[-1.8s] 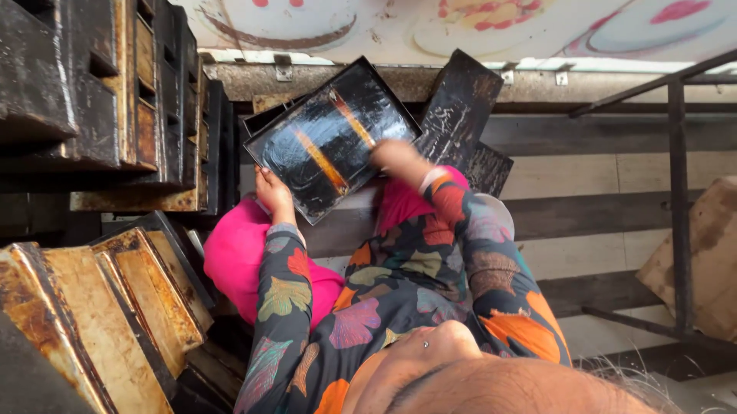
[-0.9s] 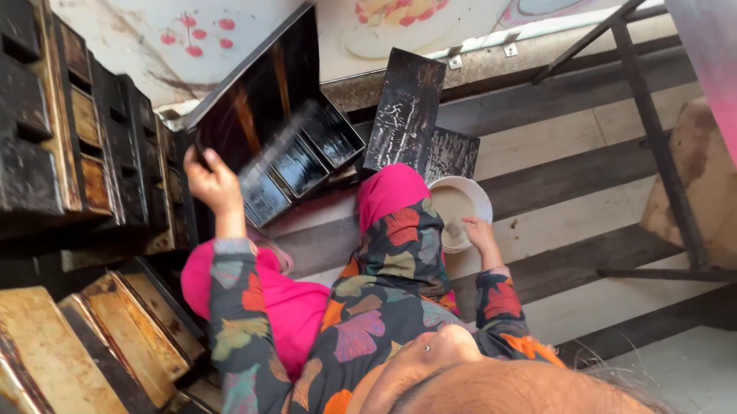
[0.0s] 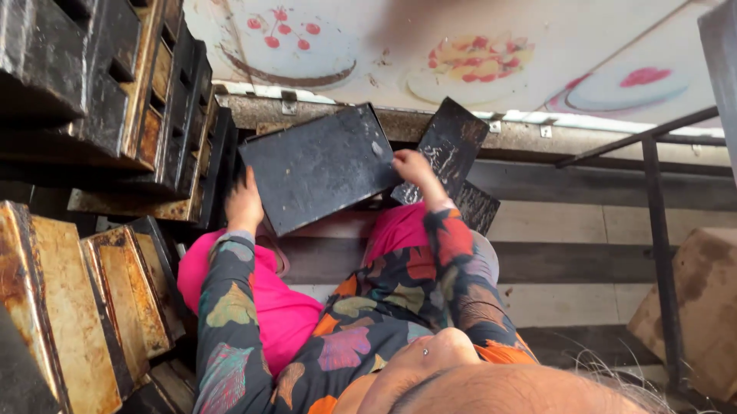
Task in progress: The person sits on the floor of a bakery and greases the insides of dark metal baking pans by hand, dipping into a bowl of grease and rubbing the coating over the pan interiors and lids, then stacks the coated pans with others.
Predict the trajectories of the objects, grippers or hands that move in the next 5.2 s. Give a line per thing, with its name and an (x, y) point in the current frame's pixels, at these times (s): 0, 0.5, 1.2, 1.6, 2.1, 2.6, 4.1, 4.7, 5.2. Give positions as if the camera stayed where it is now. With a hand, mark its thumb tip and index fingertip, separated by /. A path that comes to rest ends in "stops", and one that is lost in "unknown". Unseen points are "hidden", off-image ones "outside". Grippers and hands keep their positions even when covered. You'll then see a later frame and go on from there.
black metal pan lid: (320, 168) (318, 169) (319, 168) (322, 170) (318, 170) (318, 168) (312, 172) (303, 167) (303, 165)
left hand: (255, 193)/(250, 162) (259, 182)/(249, 189) (265, 185)/(252, 186) (271, 187)/(254, 182) (267, 195)/(251, 190) (267, 193)/(264, 193) (378, 117)/(376, 115) (399, 85)/(389, 90) (384, 70)/(377, 76)
right hand: (394, 160)/(394, 153) (394, 168)/(395, 165) (394, 166)/(395, 162) (398, 166)/(399, 160) (392, 170)/(394, 162) (390, 170)/(392, 163) (388, 174)/(389, 164) stops

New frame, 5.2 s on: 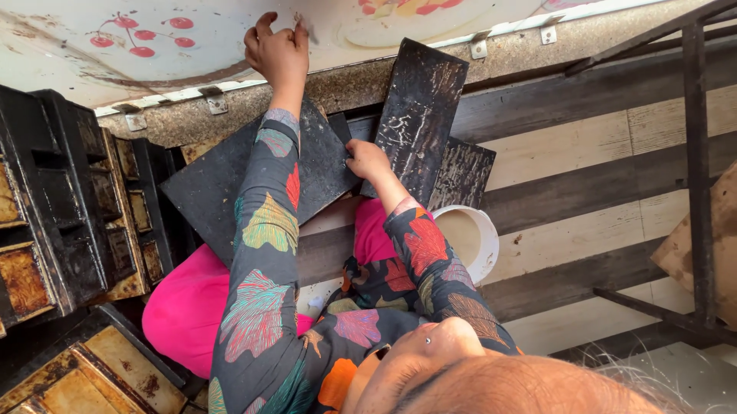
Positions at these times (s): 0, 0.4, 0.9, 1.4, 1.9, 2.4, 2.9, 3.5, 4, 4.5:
black metal pan lid: (248, 181) (247, 181) (250, 180) (254, 178) (259, 177) (256, 177) (256, 177) (268, 174) (266, 192) (277, 198)
left hand: (302, 32)/(296, 42) (306, 38)/(304, 50) (300, 47)/(301, 44) (282, 36)/(276, 46) (289, 43)/(263, 32) (270, 29)/(272, 43) (265, 29)/(279, 56) (220, 56)/(232, 58) (78, 144)/(84, 110) (75, 138)/(80, 103)

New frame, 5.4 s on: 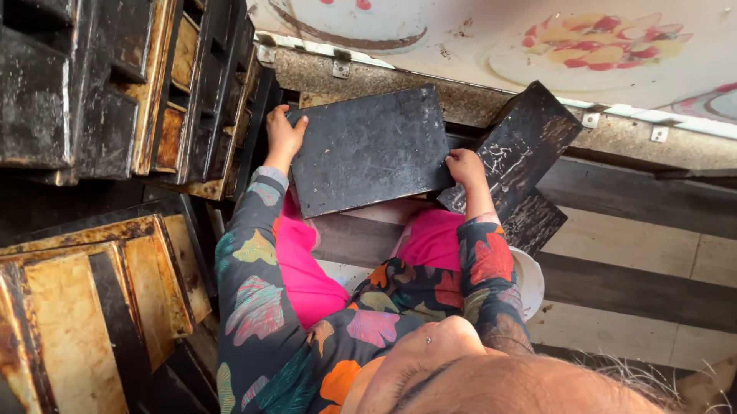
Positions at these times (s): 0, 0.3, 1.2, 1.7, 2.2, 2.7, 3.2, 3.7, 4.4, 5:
black metal pan lid: (368, 151) (369, 155) (368, 161) (372, 161) (368, 161) (370, 166) (366, 159) (365, 162) (373, 163) (378, 175)
left hand: (304, 117)/(284, 105) (296, 115)/(288, 110) (290, 124)/(280, 118) (293, 125)/(283, 122) (290, 122)/(284, 122) (323, 121)/(298, 96) (310, 131)/(290, 115) (375, 190)/(364, 166) (319, 185)/(304, 187) (321, 197)/(303, 204)
right hand: (447, 157)/(451, 149) (447, 159)/(449, 155) (447, 165)/(448, 162) (450, 165)/(451, 162) (446, 168)/(447, 167) (445, 169)/(447, 168) (444, 162)/(445, 160) (447, 163)/(448, 161) (445, 151)/(445, 156) (454, 157)/(457, 159)

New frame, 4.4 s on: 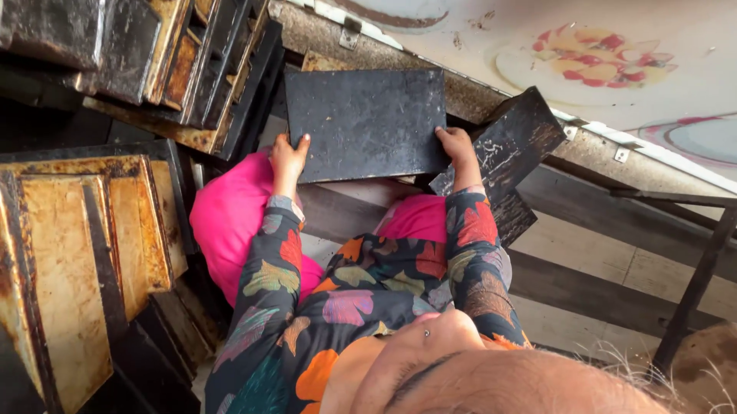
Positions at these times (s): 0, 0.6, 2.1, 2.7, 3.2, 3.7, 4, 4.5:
black metal pan lid: (366, 124) (371, 133) (98, 408) outside outside outside stops
black multi-compartment baking pan: hidden hidden outside (136, 375) outside stops
left hand: (308, 137)/(291, 137) (310, 146)/(289, 152) outside outside outside (178, 313)/(167, 277) (196, 290)/(190, 257) (281, 163)/(277, 143)
right hand: (437, 127)/(436, 134) (446, 131)/(447, 136) (259, 310)/(259, 296) (187, 342)/(171, 339) (237, 269)/(226, 266) (313, 210)/(303, 204) (333, 170)/(326, 164) (333, 116)/(332, 110)

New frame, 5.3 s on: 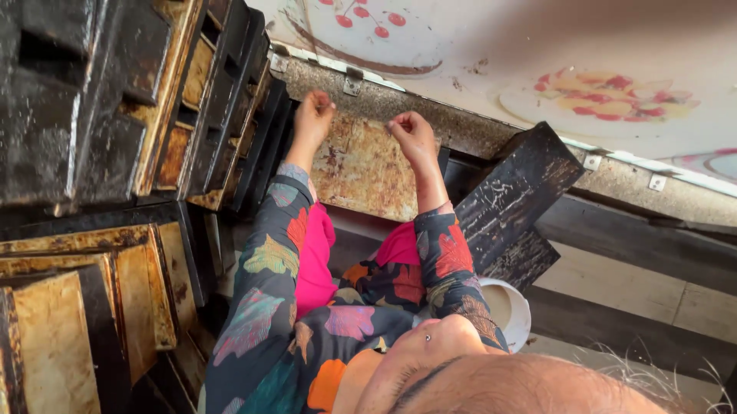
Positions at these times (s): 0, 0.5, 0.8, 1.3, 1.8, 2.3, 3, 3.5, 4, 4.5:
left hand: (335, 103)/(328, 99) (283, 50)/(277, 45) (265, 42)/(265, 39) (313, 45)/(310, 47) (321, 58)/(286, 42) (314, 49)/(303, 41) (314, 47)/(311, 46) (316, 48)/(283, 31) (320, 55)/(310, 43) (340, 68)/(335, 67)
right hand: (391, 120)/(394, 120) (389, 116)/(394, 111) (390, 114)/(394, 110) (392, 108)/(396, 104) (393, 107)/(396, 103) (392, 107)/(395, 102) (393, 108)/(396, 103) (394, 110)/(397, 105) (396, 109)/(399, 104) (401, 115)/(404, 110)

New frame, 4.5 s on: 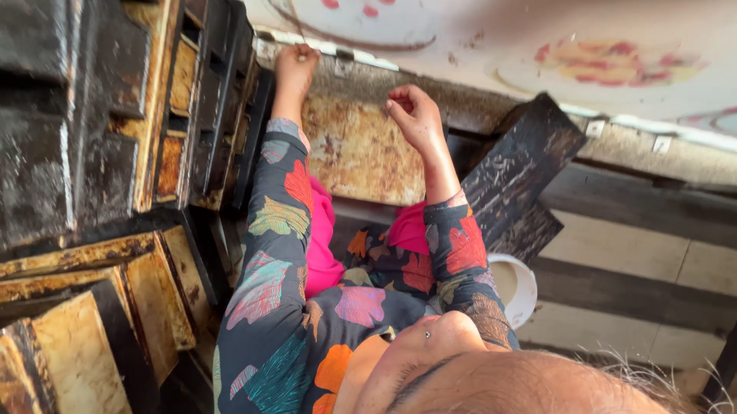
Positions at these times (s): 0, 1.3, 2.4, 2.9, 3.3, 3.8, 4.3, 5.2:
rusty yellowish pan lid: (359, 149) (393, 122) (392, 123) (397, 147) (391, 152) (407, 162) (397, 155) (383, 198)
rusty yellowish multi-compartment baking pan: hidden hidden (333, 72) (372, 86) (378, 85) (359, 109) (368, 105) (337, 112)
left hand: (320, 49)/(314, 48) (336, 124)/(318, 126) (350, 121)/(328, 114) (364, 140)/(354, 121) (360, 135)/(355, 111) (446, 114)/(446, 85) (450, 102)/(449, 82) (409, 57)/(394, 42)
right hand: (388, 101)/(392, 95) (386, 138)/(389, 134) (422, 99)/(426, 91) (450, 98)/(450, 91) (444, 105)/(447, 96) (447, 117)/(443, 121) (451, 136)/(449, 138) (423, 184)/(424, 193)

